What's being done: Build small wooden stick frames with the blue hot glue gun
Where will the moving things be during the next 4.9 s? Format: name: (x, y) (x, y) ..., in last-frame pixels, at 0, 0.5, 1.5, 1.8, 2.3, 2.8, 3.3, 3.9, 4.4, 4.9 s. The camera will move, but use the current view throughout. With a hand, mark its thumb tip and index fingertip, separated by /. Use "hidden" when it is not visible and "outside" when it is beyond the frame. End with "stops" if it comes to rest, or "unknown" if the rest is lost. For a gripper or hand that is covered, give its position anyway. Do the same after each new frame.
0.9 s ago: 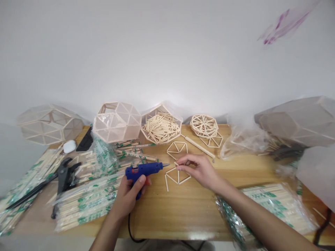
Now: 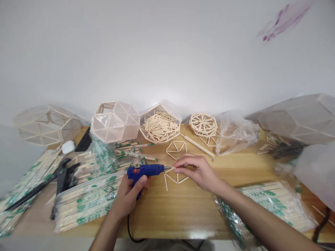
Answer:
blue hot glue gun: (143, 172) (143, 172) (139, 163) (148, 157) (147, 158) (145, 163) stops
short wooden stick: (171, 169) (171, 169) (181, 160) (192, 171) (197, 186) (195, 181) (194, 180) (192, 181) (191, 185) (191, 185)
left hand: (146, 175)/(144, 189) (145, 175)/(144, 189) (140, 164)/(147, 175) (149, 156)/(150, 178) (145, 158)/(146, 176) (140, 167)/(137, 175) (172, 185)/(182, 177) (170, 184)/(186, 176) stops
right hand: (174, 171)/(173, 170) (175, 171)/(173, 169) (181, 161)/(179, 161) (195, 171)/(192, 174) (198, 187)/(196, 191) (198, 183)/(194, 184) (198, 182)/(194, 185) (195, 182)/(192, 184) (195, 194)/(187, 190) (193, 193)/(187, 188)

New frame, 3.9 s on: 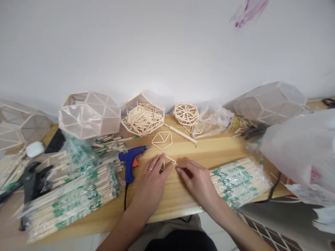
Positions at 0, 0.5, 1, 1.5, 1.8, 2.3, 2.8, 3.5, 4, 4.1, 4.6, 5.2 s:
left hand: (157, 174)/(172, 164) (158, 174)/(173, 164) (157, 174)/(172, 164) (158, 174)/(172, 163) (158, 173)/(172, 163) (158, 173)/(172, 163) (159, 173)/(173, 163) (159, 173)/(173, 163) (159, 173)/(173, 163) (159, 174)/(173, 163) (155, 170)/(165, 156) (149, 183)/(155, 172)
right hand: (180, 168)/(177, 170) (180, 178)/(172, 176) (178, 177)/(173, 175) (178, 177)/(174, 176) (178, 178)/(174, 175) (178, 178)/(174, 177) (178, 178)/(174, 177) (178, 177)/(174, 177) (178, 177)/(173, 177) (178, 177)/(173, 177) (178, 177)/(172, 173) (178, 177)/(175, 171)

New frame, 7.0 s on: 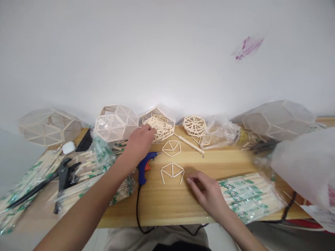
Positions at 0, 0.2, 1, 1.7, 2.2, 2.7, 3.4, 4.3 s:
blue hot glue gun: (145, 160) (145, 160) (145, 160) (145, 160) (145, 160) (143, 160) (138, 161) (142, 167)
short wooden stick: hidden hidden hidden (156, 179) (167, 188) (178, 177) (184, 161) (173, 165)
left hand: (151, 135)/(154, 136) (152, 134)/(155, 134) (152, 129)/(153, 130) (160, 189)/(162, 180) (155, 200)/(170, 193) (149, 177)/(146, 182) (143, 170)/(142, 170) (144, 168)/(148, 179)
right hand: (190, 178)/(188, 182) (191, 179)/(189, 181) (191, 177)/(190, 181) (188, 180)/(182, 178) (186, 187)/(180, 182) (186, 180)/(177, 181) (185, 163)/(184, 161) (177, 168)/(174, 169)

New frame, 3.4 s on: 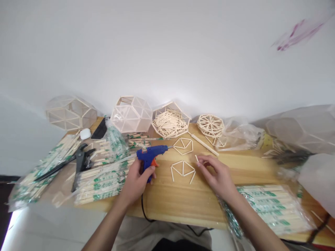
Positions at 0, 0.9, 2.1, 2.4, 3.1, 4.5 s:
blue hot glue gun: (150, 155) (153, 161) (157, 163) (157, 163) (157, 158) (156, 153)
short wooden stick: (197, 160) (185, 164) (183, 166) (183, 166) (188, 166) (179, 184)
left hand: (154, 164)/(153, 164) (155, 163)/(158, 174) (159, 166)/(154, 181) (159, 165)/(153, 182) (160, 161)/(156, 173) (167, 178)/(175, 176)
right hand: (198, 162)/(196, 160) (189, 167)/(186, 167) (189, 168)/(184, 166) (189, 169)/(184, 166) (193, 169)/(187, 166) (183, 185)/(181, 188)

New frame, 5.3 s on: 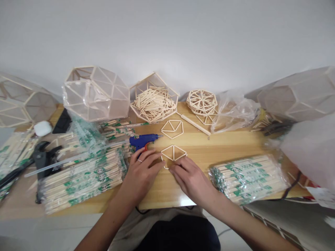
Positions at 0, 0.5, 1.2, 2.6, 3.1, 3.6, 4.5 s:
blue hot glue gun: (141, 142) (141, 142) (141, 142) (141, 142) (140, 142) (137, 143) (129, 142)
left hand: (158, 166)/(165, 164) (158, 165)/(165, 163) (157, 165)/(166, 163) (158, 166)/(166, 164) (139, 149)/(132, 150) (140, 150)/(129, 155) (135, 150)/(130, 151)
right hand: (173, 170)/(169, 173) (173, 171)/(169, 173) (172, 170)/(169, 172) (176, 169)/(172, 167) unknown

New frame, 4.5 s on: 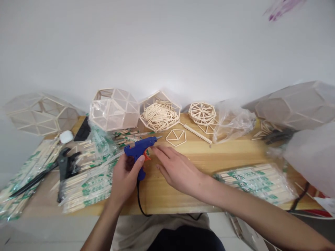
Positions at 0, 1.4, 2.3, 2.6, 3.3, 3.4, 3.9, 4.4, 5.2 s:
blue hot glue gun: (138, 149) (134, 152) (124, 155) (141, 151) (143, 172) (141, 170) (137, 166) (162, 186) (168, 182)
left hand: (143, 155)/(138, 157) (138, 160)/(140, 160) (129, 162)/(131, 161) (146, 159)/(143, 157) (146, 179)/(145, 177) (145, 177)/(145, 177) (143, 170)/(144, 177) (164, 191)/(162, 188) (171, 185)/(164, 192)
right hand: (159, 163)/(150, 149) (164, 167)/(162, 169) (199, 140)/(197, 140) (204, 142)/(201, 144) (198, 141)/(202, 142) (194, 143)/(200, 145) (196, 137)/(195, 144) (197, 156)/(194, 151) (190, 171)/(185, 172)

